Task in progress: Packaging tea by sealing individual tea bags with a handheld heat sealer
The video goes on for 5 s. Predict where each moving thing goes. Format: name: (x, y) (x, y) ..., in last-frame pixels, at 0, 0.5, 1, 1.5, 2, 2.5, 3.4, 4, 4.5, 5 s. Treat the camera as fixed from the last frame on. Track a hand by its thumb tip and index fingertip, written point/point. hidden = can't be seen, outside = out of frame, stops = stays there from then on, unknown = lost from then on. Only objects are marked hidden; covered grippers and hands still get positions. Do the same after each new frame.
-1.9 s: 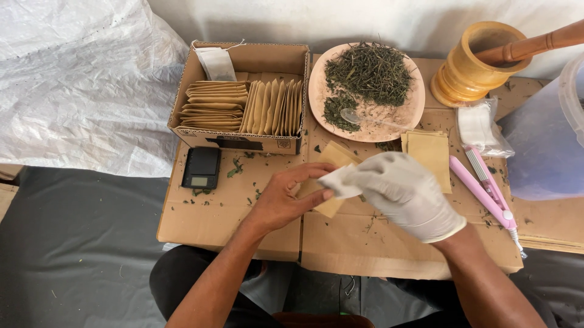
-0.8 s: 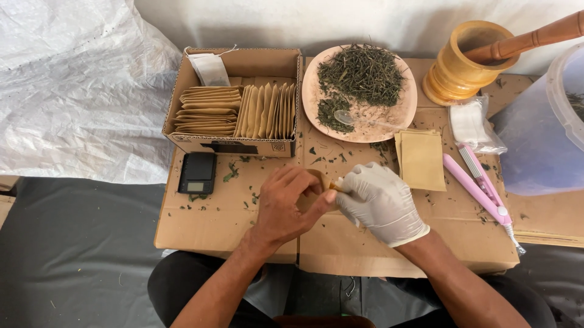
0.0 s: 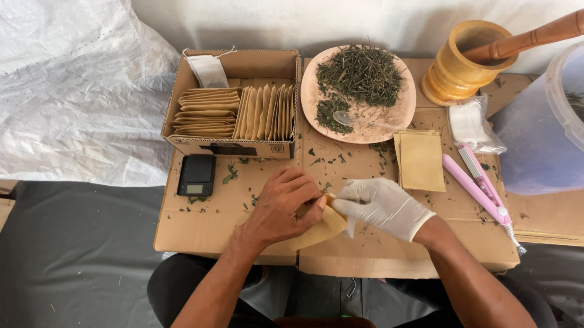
kraft paper pouch: (319, 224) (325, 200) (334, 212) (336, 219) (336, 213) (330, 201) (329, 195) (323, 187) (324, 180) (326, 182)
white tea bag: (350, 225) (355, 210) hidden hidden hidden (360, 188) (351, 175) (335, 173) stops
left hand: (324, 197)/(313, 204) (347, 235)/(334, 157) (348, 236)/(351, 182) (347, 235)/(353, 190) (344, 229)/(345, 182) (349, 227)/(332, 176) (354, 223)/(321, 168) (347, 207)/(314, 162) (345, 193)/(316, 159) (347, 192)/(319, 161)
right hand: (335, 205)/(341, 219) (343, 202)/(343, 204) (350, 214)/(343, 212) (344, 223)/(346, 208) (345, 221)/(350, 209) (356, 188)/(353, 172) (356, 179)/(352, 167) (341, 179)/(332, 175) (338, 176)/(341, 167) (340, 179)/(344, 175)

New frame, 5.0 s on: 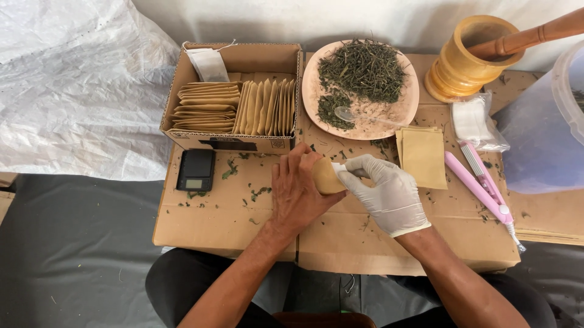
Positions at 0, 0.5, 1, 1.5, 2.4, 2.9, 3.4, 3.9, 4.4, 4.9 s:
kraft paper pouch: (327, 177) (327, 178) (328, 178) (323, 177) (339, 169) (330, 180) (324, 183) (326, 180) (328, 196) (331, 192)
white tea bag: (339, 169) (339, 170) (342, 174) (336, 176) (376, 161) (372, 174) (368, 178) hidden hidden hidden
left hand: (348, 187)/(320, 156) (348, 186)/(322, 158) (348, 188)/(322, 157) (348, 184)/(321, 159) (316, 175)/(303, 133) (304, 177)/(321, 159) (298, 176)/(316, 167) (320, 199)/(320, 161) (320, 216)/(328, 188) (321, 206)/(332, 168)
right hand: (341, 174)/(345, 170) (343, 176)/(346, 175) (344, 179)/(341, 173) (332, 193)/(332, 175) (369, 178)/(364, 164) (362, 197)/(357, 175) (359, 199)/(350, 171) (366, 200)/(356, 179) (365, 228)/(344, 200) (354, 221)/(338, 187)

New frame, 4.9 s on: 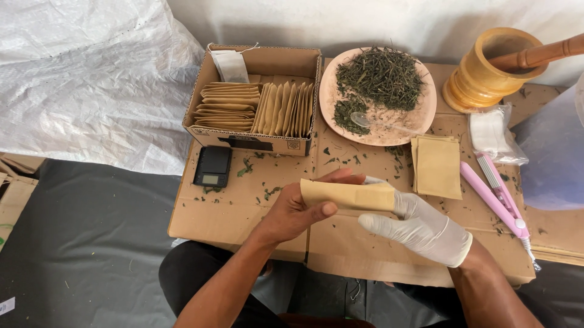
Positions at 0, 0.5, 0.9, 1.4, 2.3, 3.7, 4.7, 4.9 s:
kraft paper pouch: (348, 195) (349, 202) (335, 180) (350, 203) (340, 217) (340, 194) (360, 213) (359, 213)
pink handheld heat sealer: (495, 197) (495, 197) (495, 197) (495, 197) (495, 197) (497, 188) (389, 210) (384, 207)
left hand: (339, 207)/(351, 171) (342, 211)/(357, 190) (323, 181)/(338, 186) (333, 204)/(343, 187) (331, 182)/(336, 174) (331, 187)/(336, 178) (352, 208)/(356, 197) (351, 208)/(355, 197)
right hand: (368, 226)/(354, 191) (371, 231)/(354, 214) (369, 193)/(372, 167) (371, 195)/(383, 207) (354, 188)/(349, 176) (488, 199)/(505, 179) (384, 238)/(388, 196) (379, 230)/(382, 193)

